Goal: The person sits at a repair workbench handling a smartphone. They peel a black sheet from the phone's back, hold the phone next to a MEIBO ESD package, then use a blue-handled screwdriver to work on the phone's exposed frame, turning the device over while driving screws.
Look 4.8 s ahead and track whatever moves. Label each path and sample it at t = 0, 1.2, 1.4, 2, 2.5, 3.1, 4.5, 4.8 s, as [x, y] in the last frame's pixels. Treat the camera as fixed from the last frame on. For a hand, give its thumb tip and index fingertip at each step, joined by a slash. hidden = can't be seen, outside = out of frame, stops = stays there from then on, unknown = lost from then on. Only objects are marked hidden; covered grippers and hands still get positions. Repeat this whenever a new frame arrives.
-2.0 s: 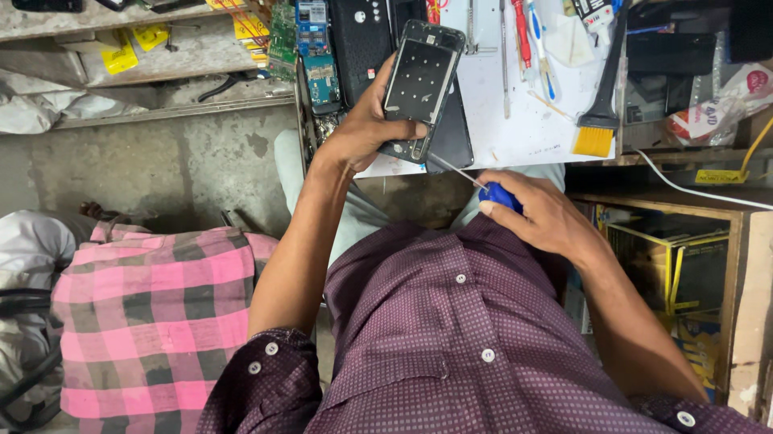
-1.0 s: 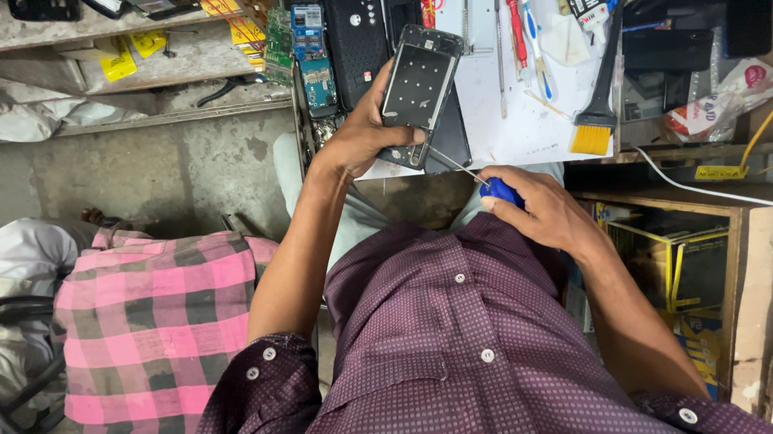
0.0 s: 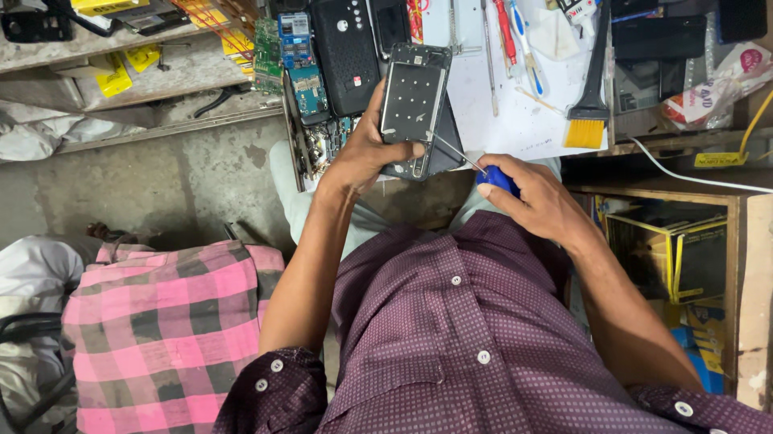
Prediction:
smartphone with exposed frame: [412, 110] [405, 126] [404, 126] [403, 129] [403, 131] stops
blue-handled screwdriver: [486, 174] [483, 173] [483, 175] [484, 175] [487, 171] [489, 164] [494, 154] [494, 151]
left hand: [424, 153]/[405, 71] [412, 165]/[400, 90] [412, 165]/[398, 91] [410, 168]/[396, 95] [411, 171]/[402, 98] [409, 175]/[397, 99] stops
right hand: [483, 190]/[481, 167] [479, 191]/[478, 163] [478, 194]/[477, 165] [482, 194]/[478, 164] [482, 190]/[479, 161] [485, 185]/[481, 152] [488, 173]/[488, 143] [488, 171]/[489, 139]

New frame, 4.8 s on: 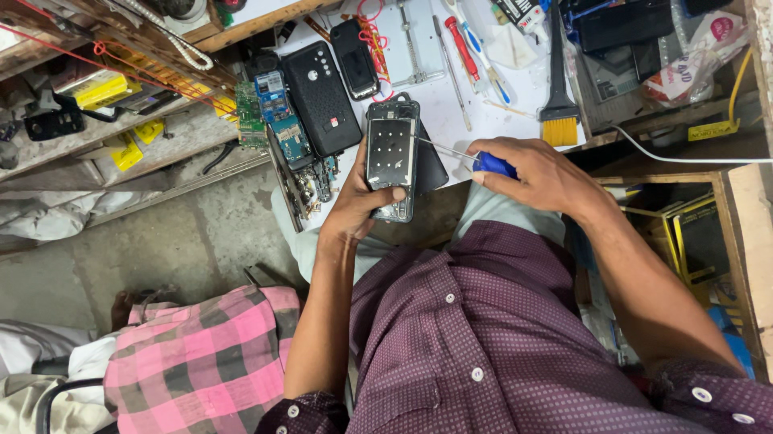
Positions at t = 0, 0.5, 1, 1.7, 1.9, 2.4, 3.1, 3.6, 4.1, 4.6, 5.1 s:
smartphone with exposed frame: [390, 160] [389, 161] [390, 162] [392, 164] [391, 164] [391, 163] [395, 166] [392, 157] [386, 141] stops
blue-handled screwdriver: [479, 160] [478, 159] [476, 156] [477, 161] [479, 161] [478, 156] [482, 155] [484, 148] [477, 130] [474, 134] [471, 134]
left hand: [404, 198]/[380, 127] [402, 198]/[379, 127] [402, 199]/[379, 129] [403, 200]/[379, 130] [405, 200]/[381, 129] [403, 201]/[379, 130] [405, 202]/[385, 132] [396, 166]/[380, 122] [391, 152]/[379, 113] stops
right hand: [477, 181]/[474, 150] [475, 180]/[470, 149] [476, 178]/[471, 147] [476, 180]/[472, 152] [478, 181]/[473, 151] [478, 177]/[472, 147] [481, 177]/[475, 146] [483, 171]/[481, 130] [474, 152]/[478, 119] [471, 156]/[473, 123] [469, 157]/[475, 121]

